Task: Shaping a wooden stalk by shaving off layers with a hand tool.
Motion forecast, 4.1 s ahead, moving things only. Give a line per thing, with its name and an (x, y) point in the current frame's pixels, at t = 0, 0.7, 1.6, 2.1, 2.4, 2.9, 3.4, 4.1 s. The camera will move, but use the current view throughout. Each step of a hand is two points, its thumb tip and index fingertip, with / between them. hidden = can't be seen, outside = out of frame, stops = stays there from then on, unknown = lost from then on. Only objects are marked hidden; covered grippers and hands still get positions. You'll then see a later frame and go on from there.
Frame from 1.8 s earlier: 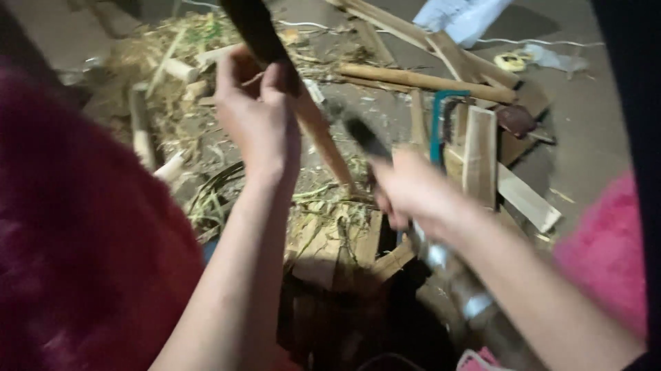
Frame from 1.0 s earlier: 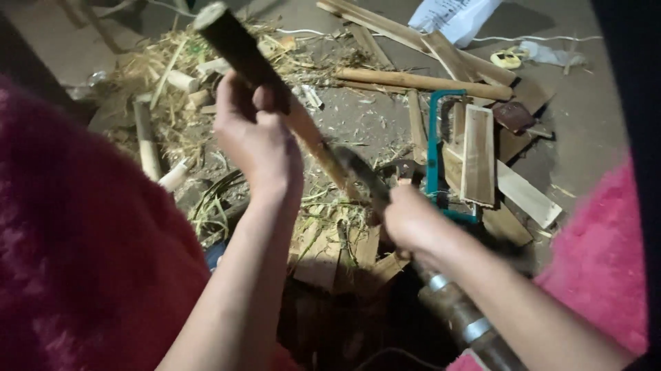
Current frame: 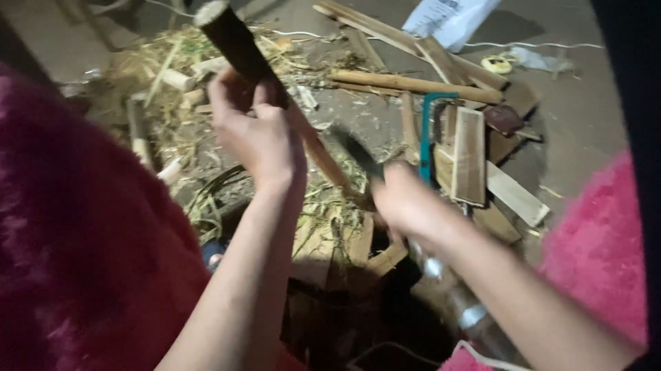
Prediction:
curved billhook knife with banded wooden handle: (419, 251) (404, 258) (412, 252) (409, 253) (418, 246) (403, 240) (416, 258) (426, 212)
left hand: (268, 89)/(253, 68) (264, 95)/(247, 63) (265, 98)/(246, 73) (276, 81)/(258, 63) (259, 56)/(242, 53) (249, 72)/(229, 49) (259, 69)/(245, 52) (272, 48)/(245, 38)
right hand: (378, 189)/(373, 201) (360, 183)/(356, 201) (358, 158)/(356, 179) (359, 175)/(357, 192) (373, 189)/(365, 202) (369, 180)/(366, 190) (378, 203)/(382, 207) (360, 116)/(352, 137)

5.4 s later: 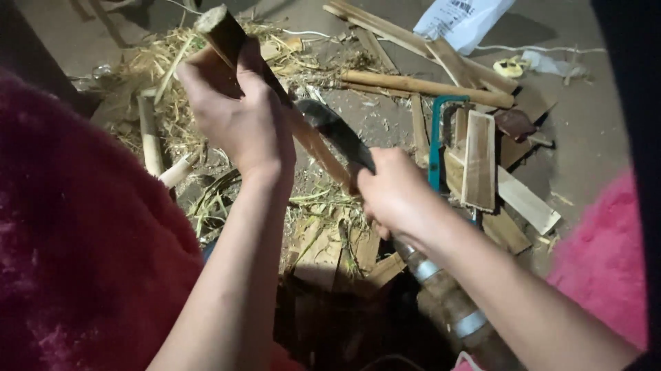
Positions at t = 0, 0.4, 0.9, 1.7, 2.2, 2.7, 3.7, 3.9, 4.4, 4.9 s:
long partly peeled wooden stalk: (292, 115) (298, 115) (286, 109) (276, 113) (281, 114) (292, 114) (282, 113) (272, 107) (258, 113) (268, 112)
curved billhook knife with banded wooden handle: (410, 251) (419, 265) (408, 252) (401, 255) (418, 272) (423, 251) (407, 280) (404, 264) (404, 277) (419, 281)
left hand: (243, 69)/(222, 55) (254, 63)/(236, 49) (269, 76)/(258, 67) (257, 74)/(245, 76) (270, 66)/(250, 76) (291, 85)/(266, 73) (279, 69)/(260, 52) (263, 70)/(244, 53) (245, 78)/(229, 66) (256, 75)/(221, 69)
right hand: (361, 178)/(351, 186) (370, 191)/(365, 202) (345, 165)/(348, 185) (347, 175)/(342, 187) (383, 207)/(379, 221) (378, 189)/(372, 195) (364, 221)/(357, 231) (353, 191)/(346, 202) (362, 209)/(355, 211) (383, 230)/(381, 232)

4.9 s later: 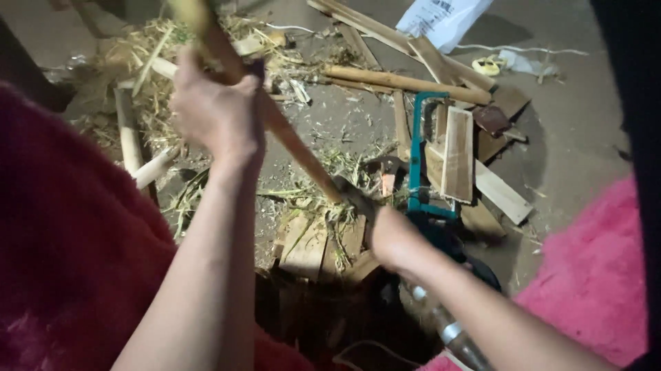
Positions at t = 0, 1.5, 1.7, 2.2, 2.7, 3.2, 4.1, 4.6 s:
long partly peeled wooden stalk: (264, 105) (284, 98) (269, 99) (248, 97) (237, 103) (251, 96) (284, 88) (260, 88)
curved billhook knife with banded wooden handle: (407, 278) (403, 250) (402, 274) (430, 285) (416, 341) (422, 322) (398, 242) (387, 256)
small flat wooden board: (306, 245) (306, 245) (306, 245) (306, 245) (306, 245) (314, 225) (323, 218) (323, 218)
left hand: (254, 68)/(218, 59) (283, 64)/(274, 55) (267, 68)/(262, 51) (223, 16)/(231, 24) (205, 33)/(206, 21) (218, 39)/(223, 27) (278, 65)/(276, 44) (233, 56)/(247, 45)
right hand: (374, 228)/(371, 230) (350, 183)/(343, 201) (358, 210)/(352, 221) (384, 226)/(382, 240) (380, 314)/(385, 331) (380, 269)/(379, 281) (348, 174)/(342, 186) (345, 190)/(339, 201)

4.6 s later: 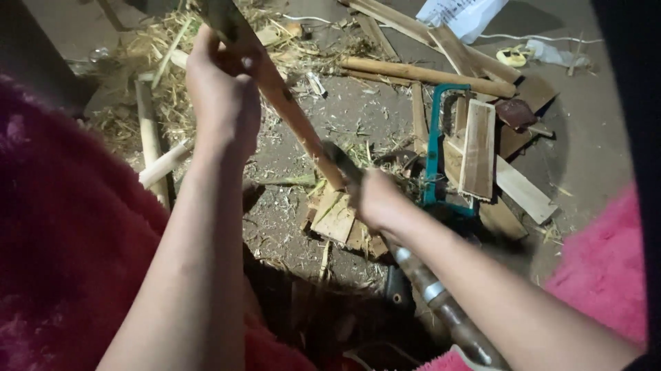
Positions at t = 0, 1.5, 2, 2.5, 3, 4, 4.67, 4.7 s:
long partly peeled wooden stalk: (268, 78) (288, 79) (275, 76) (237, 75) (220, 78) (210, 89) (193, 83) (194, 76)
curved billhook knife with banded wooden handle: (400, 251) (402, 235) (399, 245) (408, 245) (408, 252) (390, 261) (412, 256) (421, 248)
left hand: (241, 46)/(255, 34) (289, 73)/(282, 42) (294, 73)/(280, 46) (262, 73)/(234, 65) (249, 76)/(215, 74) (247, 79)/(228, 104) (236, 70)/(214, 92) (226, 67)/(211, 87)
right hand: (356, 183)/(350, 195) (364, 176)/(360, 181) (356, 184)/(352, 196) (370, 190)/(363, 197) (346, 184)/(352, 194) (345, 198)/(343, 188) (378, 205)/(372, 213) (383, 196)/(377, 205)

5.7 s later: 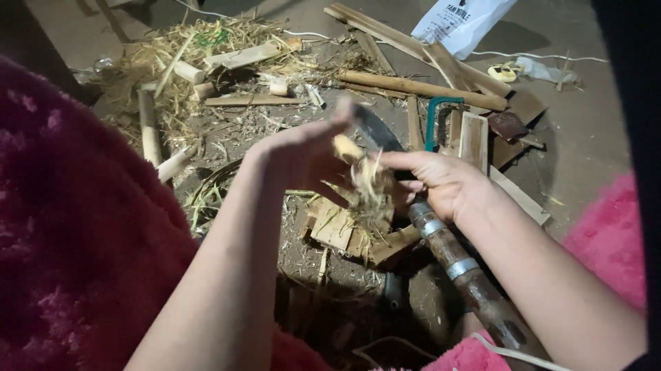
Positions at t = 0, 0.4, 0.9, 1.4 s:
long partly peeled wooden stalk: (359, 163) (355, 171) (373, 151) (382, 136)
curved billhook knife with banded wooden handle: (428, 223) (411, 224) (422, 215) (433, 209)
tuft of bark shavings: (370, 201) (362, 209) (368, 186) hidden
left hand: (347, 92)/(351, 153) (368, 162)/(348, 186) (357, 160)/(352, 169) (319, 181)/(296, 180)
right hand: (378, 155)/(392, 162) (348, 152)/(362, 157) (360, 132)/(362, 146) (387, 115)/(377, 139)

